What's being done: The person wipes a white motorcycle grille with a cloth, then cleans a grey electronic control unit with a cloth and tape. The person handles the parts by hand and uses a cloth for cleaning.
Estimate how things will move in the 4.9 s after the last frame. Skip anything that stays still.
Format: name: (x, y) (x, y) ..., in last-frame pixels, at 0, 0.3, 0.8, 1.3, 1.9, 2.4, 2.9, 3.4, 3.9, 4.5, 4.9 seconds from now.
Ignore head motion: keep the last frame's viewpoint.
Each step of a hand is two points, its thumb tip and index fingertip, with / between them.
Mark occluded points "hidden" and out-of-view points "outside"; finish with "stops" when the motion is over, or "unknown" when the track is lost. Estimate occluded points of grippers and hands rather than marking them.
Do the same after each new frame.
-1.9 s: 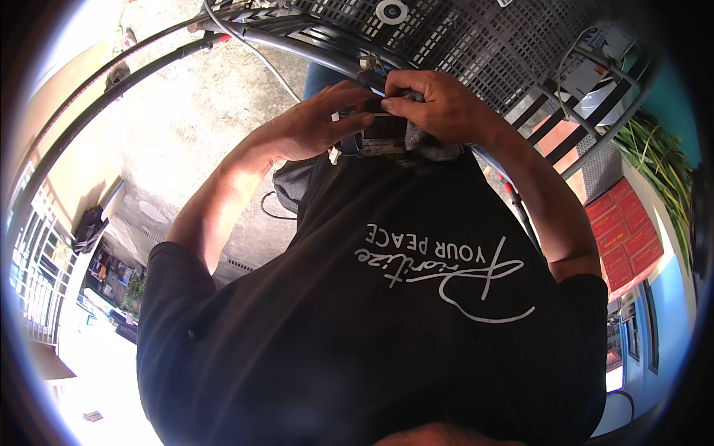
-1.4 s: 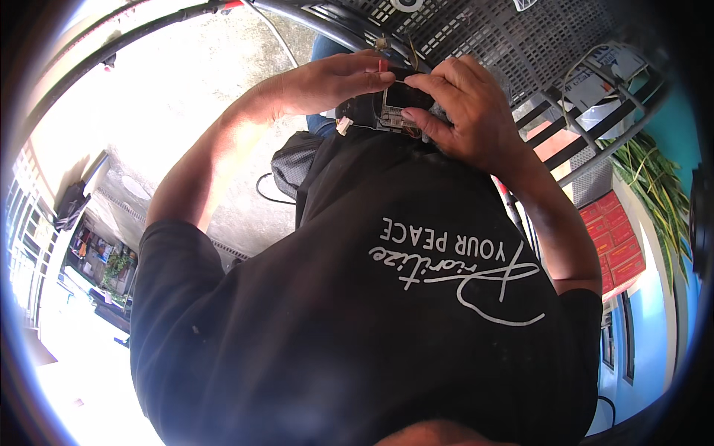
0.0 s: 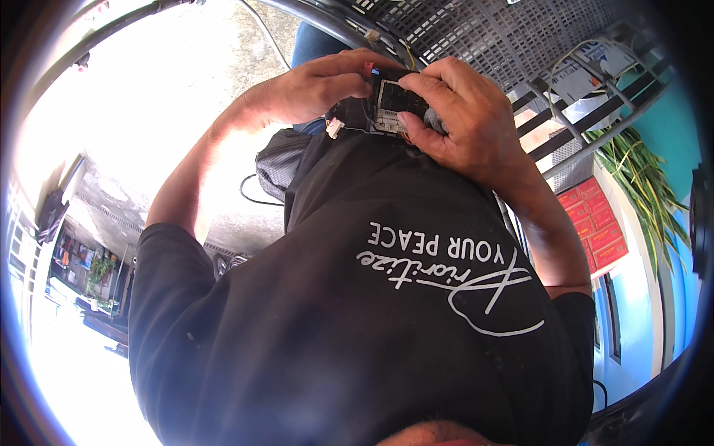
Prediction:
grey cleaning cloth: (435, 120) (437, 118) (432, 125) (432, 125) (429, 122) (428, 124) (428, 121) (425, 118) (428, 111) (423, 110) (460, 126)
left hand: (363, 91)/(393, 71) (367, 84)/(394, 66) (369, 85)/(394, 67) (374, 86)/(393, 66) (377, 83)/(394, 67) (381, 92)/(393, 70) (375, 69)/(384, 59) (354, 82)/(387, 58) (360, 110)/(391, 57) (367, 107)/(388, 62) (389, 96)/(402, 74)
right hand: (412, 116)/(413, 86) (416, 114)/(418, 84) (414, 126)/(414, 97) (412, 123)/(417, 92) (409, 123)/(416, 91) (413, 120)/(424, 99) (412, 122)/(422, 100) (405, 115)/(410, 87) (417, 100)/(430, 93) (400, 110)/(407, 88) (435, 97)/(434, 64)

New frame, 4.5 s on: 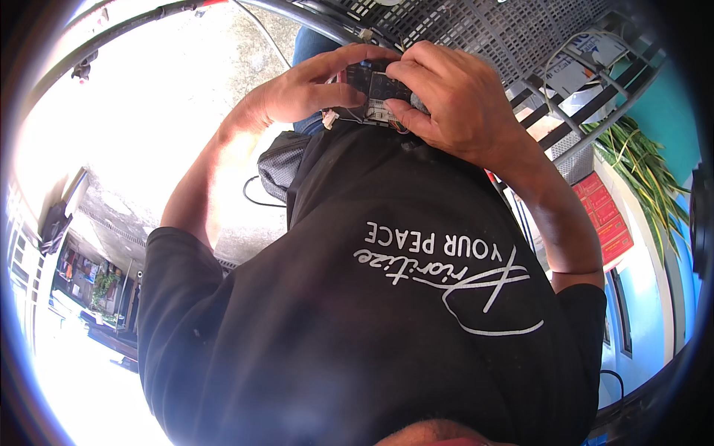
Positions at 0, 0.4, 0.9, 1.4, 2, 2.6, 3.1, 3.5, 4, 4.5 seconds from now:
grey electronic control unit: (380, 96) (398, 104) (392, 111) (390, 112) (388, 110) (387, 117) (386, 114) (400, 111) (394, 110) (400, 105)
grey cleaning cloth: (419, 103) (456, 117) (446, 122) (438, 119) (431, 111) (426, 122) (426, 120) (456, 116) (441, 108) (428, 100)
left hand: (365, 104)/(384, 62) (386, 92)/(397, 72) (397, 98)/(391, 82) (402, 103)/(398, 86) (371, 102)/(381, 81) (380, 82)/(380, 82) (382, 81)/(381, 80) (393, 96)/(398, 78) (403, 128)/(399, 81) (394, 134)/(404, 84)
right hand: (397, 105)/(403, 83) (430, 90)/(427, 59) (413, 101)/(422, 80) (410, 108)/(421, 85) (409, 125)/(409, 88) (403, 133)/(402, 102) (402, 130)/(402, 101) (424, 97)/(423, 78) (421, 123)/(416, 78) (415, 125)/(421, 81)

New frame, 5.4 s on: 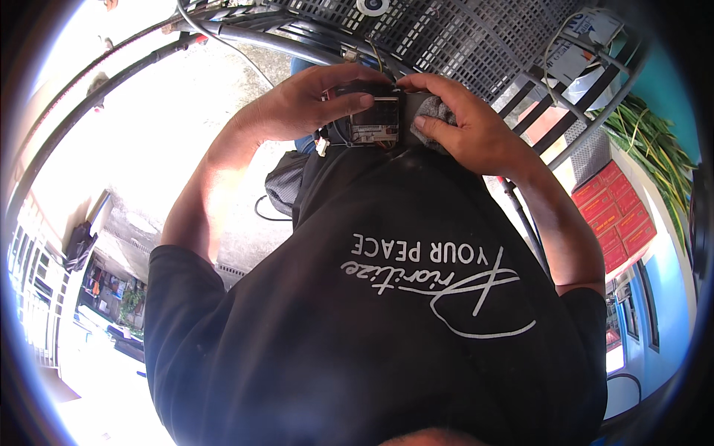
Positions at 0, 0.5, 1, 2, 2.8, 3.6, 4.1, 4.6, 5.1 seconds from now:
grey electronic control unit: (386, 118) (388, 110) (376, 116) (388, 93) outside outside outside outside outside
grey cleaning cloth: (433, 118) (443, 52) (366, 89) (407, 53) outside (497, 11) outside (534, 13) (437, 4)
left hand: (372, 102)/(386, 83) (360, 88)/(372, 80) (343, 71)/(353, 65) (362, 125)/(347, 60) outside outside outside unknown
right hand: (420, 121)/(406, 86) (466, 30)/(439, 15) (387, 90)/(395, 82) (421, 53)/(411, 46) outside (544, 13)/outside (376, 81)/(417, 17) (492, 102)/(495, 10) (449, 61)/(451, 32)

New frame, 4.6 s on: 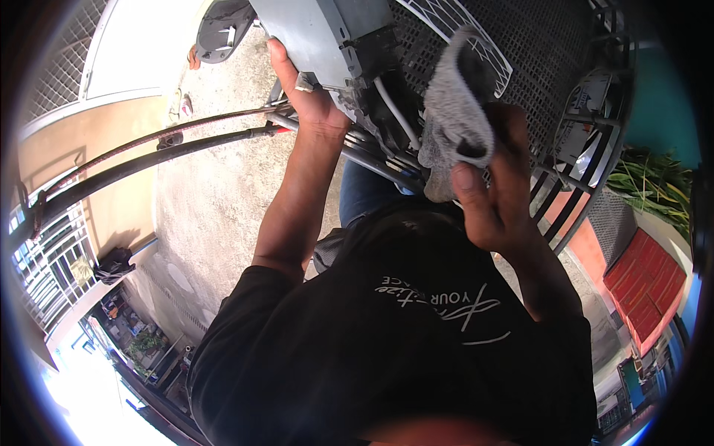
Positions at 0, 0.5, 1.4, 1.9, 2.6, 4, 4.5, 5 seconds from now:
grey electronic control unit: (337, 54) (342, 58) (326, 50) (335, 52) (384, 119) (317, 229) (325, 210) (361, 158)
grey cleaning cloth: (455, 114) (420, 121) (471, 125) (408, 154) (409, 138) (368, 211) (361, 132) (462, 183)
left hand: (265, 47)/(312, 17) (267, 51)/(311, 20) (248, 60)/(300, 21) (265, 64)/(318, 33) (319, 68)/(334, 49) (334, 166)/(331, 146) (370, 186)/(350, 155) (365, 76)/(387, 83)
right hand: (434, 171)/(440, 119) (429, 157)/(431, 139) (533, 138)/(505, 105) (421, 126)/(424, 111) (413, 134)/(419, 123) (364, 165)/(362, 159) (373, 141)/(361, 130) (485, 163)/(485, 159)

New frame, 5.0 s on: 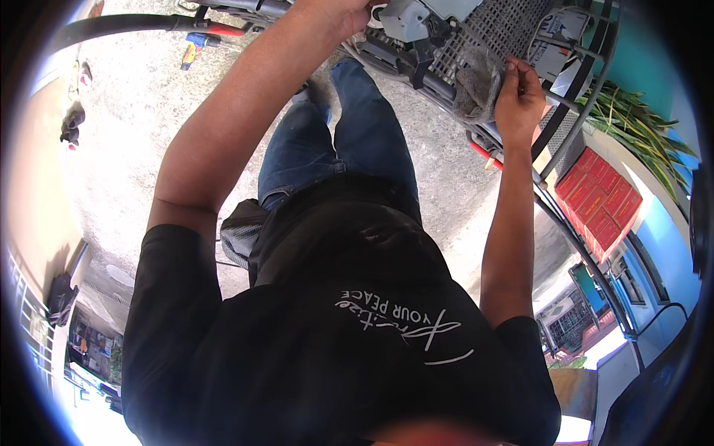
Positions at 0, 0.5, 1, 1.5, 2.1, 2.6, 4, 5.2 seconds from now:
grey electronic control unit: (417, 18) outside outside outside (505, 184) hidden hidden hidden
grey cleaning cloth: (477, 84) (424, 61) (406, 63) (412, 44) (468, 193) (421, 299) (372, 370) hidden
left hand: outside outside outside outside (443, 191)/(450, 175) (432, 283)/(427, 280) (381, 373)/(379, 371) (357, 366)/(357, 365)
right hand: (511, 64)/(507, 60) (437, 39)/(431, 41) (408, 54)/(409, 48) (417, 33)/(419, 21) (443, 228)/(451, 223) (410, 321)/(404, 314) (351, 374)/(349, 372) (318, 352)/(316, 352)

